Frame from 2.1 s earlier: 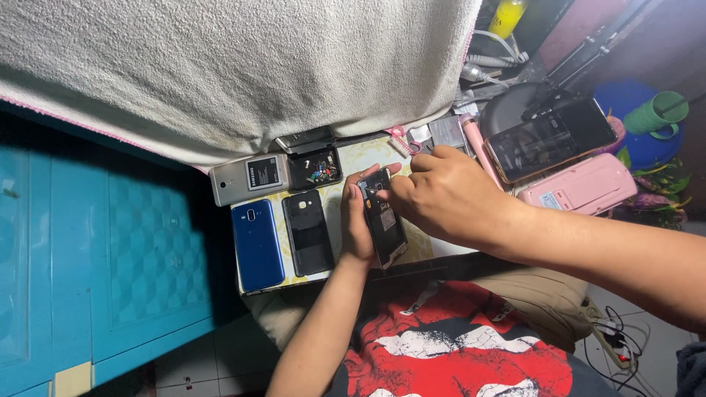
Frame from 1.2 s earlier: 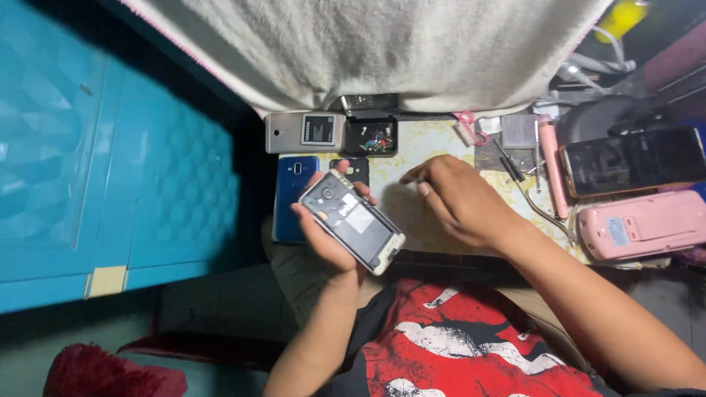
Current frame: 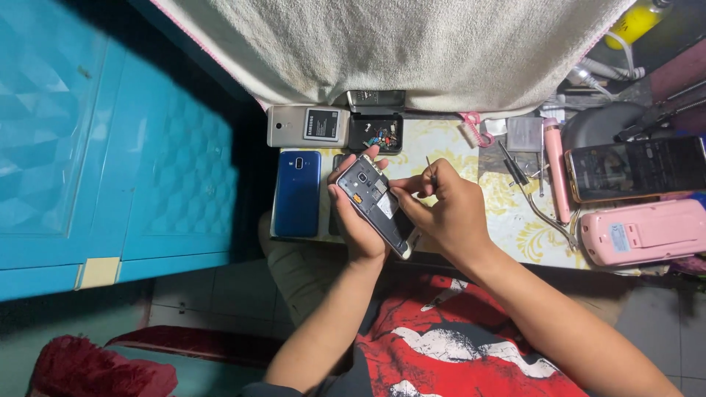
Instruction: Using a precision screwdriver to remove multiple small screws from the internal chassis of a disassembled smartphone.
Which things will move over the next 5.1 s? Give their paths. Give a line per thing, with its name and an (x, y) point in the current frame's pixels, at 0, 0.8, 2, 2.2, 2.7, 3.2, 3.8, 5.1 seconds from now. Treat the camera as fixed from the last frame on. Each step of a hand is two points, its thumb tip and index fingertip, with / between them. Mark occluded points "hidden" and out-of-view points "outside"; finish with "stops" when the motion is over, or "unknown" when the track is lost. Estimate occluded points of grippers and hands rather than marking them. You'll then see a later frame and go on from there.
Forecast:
smartphone with exposed black chassis: (378, 206) (395, 196) (424, 188) stops
small precision screwdriver: (430, 169) (444, 171) (473, 182) (469, 184) (469, 186) (466, 175) (469, 174) (472, 181)
left hand: (328, 189)/(352, 162) (347, 178)/(374, 151) (377, 162)/(406, 139) (377, 163)/(406, 141) (383, 162)/(410, 142) (384, 160)/(414, 141) stops
right hand: (395, 191)/(423, 195) (414, 183)/(439, 189) (459, 182)/(461, 176) (456, 185)/(459, 180) (459, 186)/(462, 185) (458, 182)/(457, 171) (469, 170)/(462, 165) (469, 181)/(495, 177)

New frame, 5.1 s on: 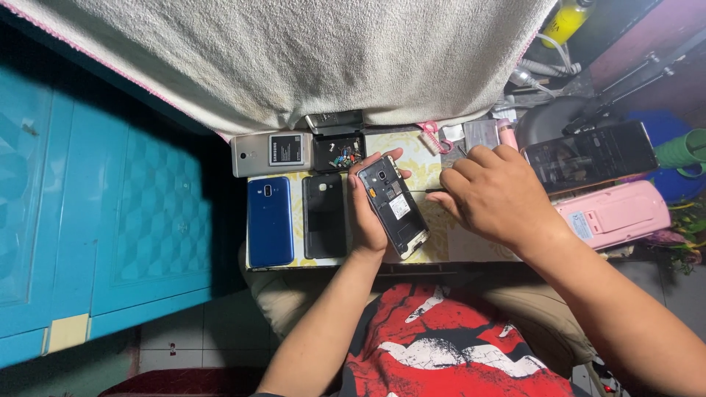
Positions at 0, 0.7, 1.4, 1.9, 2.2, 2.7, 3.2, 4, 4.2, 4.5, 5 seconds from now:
smartphone with exposed black chassis: (393, 206) (394, 207) (394, 205) (394, 207) (394, 207) (394, 207) (391, 207) (373, 221) (305, 234) (267, 244) (280, 229)
small precision screwdriver: (434, 191) (433, 191) (434, 188) (428, 193) (427, 191) (427, 192) (418, 193) (364, 208) (352, 212) hidden hidden
left hand: (351, 178)/(379, 157) (354, 178)/(384, 157) (354, 178)/(383, 156) (356, 177)/(384, 157) (355, 177)/(384, 155) (355, 177)/(383, 157) (351, 178)/(379, 157) (322, 205)/(348, 175) (239, 224)/(265, 188) (211, 244)/(227, 198) (236, 228)/(241, 181)
right hand: (430, 192)/(455, 185) (432, 194)/(453, 185) (430, 197)/(452, 185) (435, 191)/(455, 191) (442, 194)/(451, 190) (433, 194)/(444, 183) (431, 193)/(448, 197) (434, 183)/(438, 206) (361, 216)/(366, 217) (340, 239)/(345, 231) (346, 214)/(348, 216)

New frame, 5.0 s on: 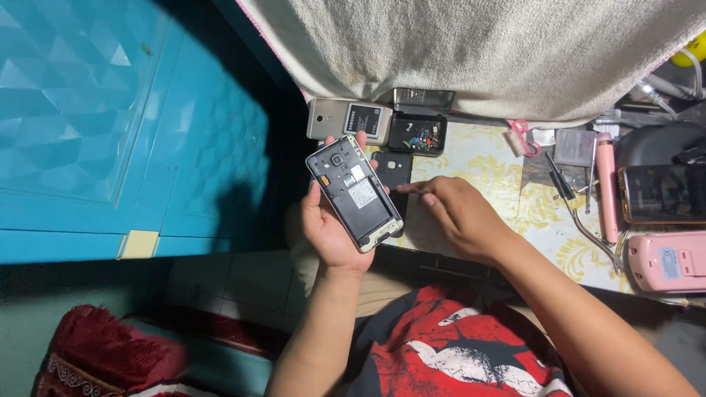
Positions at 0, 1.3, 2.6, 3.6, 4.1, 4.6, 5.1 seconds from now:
smartphone with exposed black chassis: (354, 194) (474, 177) stops
small precision screwdriver: hidden (499, 202) (498, 193) (504, 182) stops
left hand: (316, 182)/(327, 139) (442, 162)/(476, 155) (428, 166)/(452, 130) (452, 165)/(467, 129) stops
right hand: (420, 194)/(417, 198) (464, 188)/(491, 207) (494, 197)/(486, 189) (510, 181)/(514, 178) (507, 181)/(516, 179) (498, 192)/(518, 184) (498, 178)/(521, 181)

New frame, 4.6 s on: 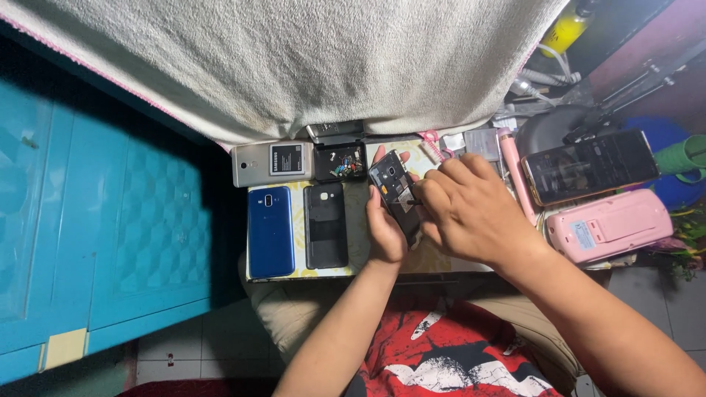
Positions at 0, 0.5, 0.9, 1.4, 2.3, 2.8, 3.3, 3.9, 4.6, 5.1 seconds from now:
smartphone with exposed black chassis: (399, 198) (399, 199) (400, 199) (401, 199) (400, 199) (401, 200) (402, 199) (320, 238) (285, 254) (294, 248)
small precision screwdriver: (413, 202) (413, 203) (408, 203) (408, 204) (407, 204) (411, 205) (389, 207) (366, 210) hidden hidden
left hand: (374, 189)/(381, 152) (373, 189)/(380, 152) (373, 189)/(380, 152) (373, 189)/(380, 153) (374, 189)/(381, 152) (374, 189)/(381, 153) (375, 189)/(381, 152) (271, 243)/(277, 200) (238, 260)/(243, 222) (246, 255)/(254, 216)
right hand: (414, 212)/(431, 199) (411, 199)/(432, 197) (417, 200)/(433, 198) (417, 200)/(430, 196) (434, 196)/(430, 197) (425, 204)/(443, 204) (414, 188)/(439, 220) (377, 215)/(367, 212) (354, 228)/(342, 217) (356, 231)/(338, 214)

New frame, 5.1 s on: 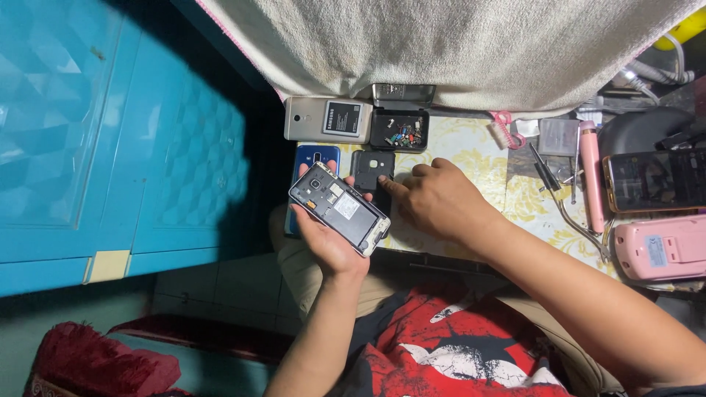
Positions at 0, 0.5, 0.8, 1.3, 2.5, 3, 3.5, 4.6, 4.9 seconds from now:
smartphone with exposed black chassis: (340, 210) (389, 203) (404, 205) (415, 204) (459, 188) stops
small precision screwdriver: hidden (404, 155) (421, 155) hidden (498, 163) (497, 162) (476, 167) (491, 169) (495, 169)
left hand: (293, 207)/(304, 169) (344, 191)/(360, 153) (363, 190)/(382, 152) (375, 186)/(393, 152) (422, 164)/(447, 134) (423, 164)/(446, 135) (428, 162)/(454, 135) stops
right hand: (403, 203)/(386, 183) (413, 188)/(393, 176) (414, 184)/(409, 177) (422, 192)/(426, 187) (490, 161)/(482, 155) (487, 163)/(493, 140) (494, 162)/(515, 174) (498, 174)/(511, 165) (498, 172)/(529, 173)

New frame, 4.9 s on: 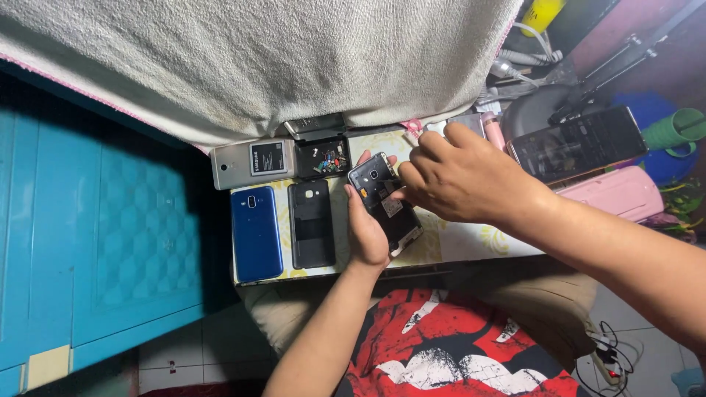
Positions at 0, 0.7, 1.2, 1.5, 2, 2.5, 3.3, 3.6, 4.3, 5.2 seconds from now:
left hand: (345, 186)/(366, 155) (349, 188)/(369, 154) (356, 192)/(365, 152) (355, 191)/(364, 152) (360, 191)/(369, 151) (360, 193)/(367, 152) (354, 187)/(365, 151) (359, 187)/(372, 151) (360, 188)/(373, 150) (346, 182)/(365, 153)
right hand: (400, 184)/(427, 178) (407, 179)/(419, 169) (404, 178)/(436, 177) (414, 178)/(416, 180) (404, 174)/(433, 203) (402, 164)/(425, 203) (399, 180)/(396, 157) (406, 179)/(411, 152) (396, 178)/(401, 165) (388, 179)/(390, 161)

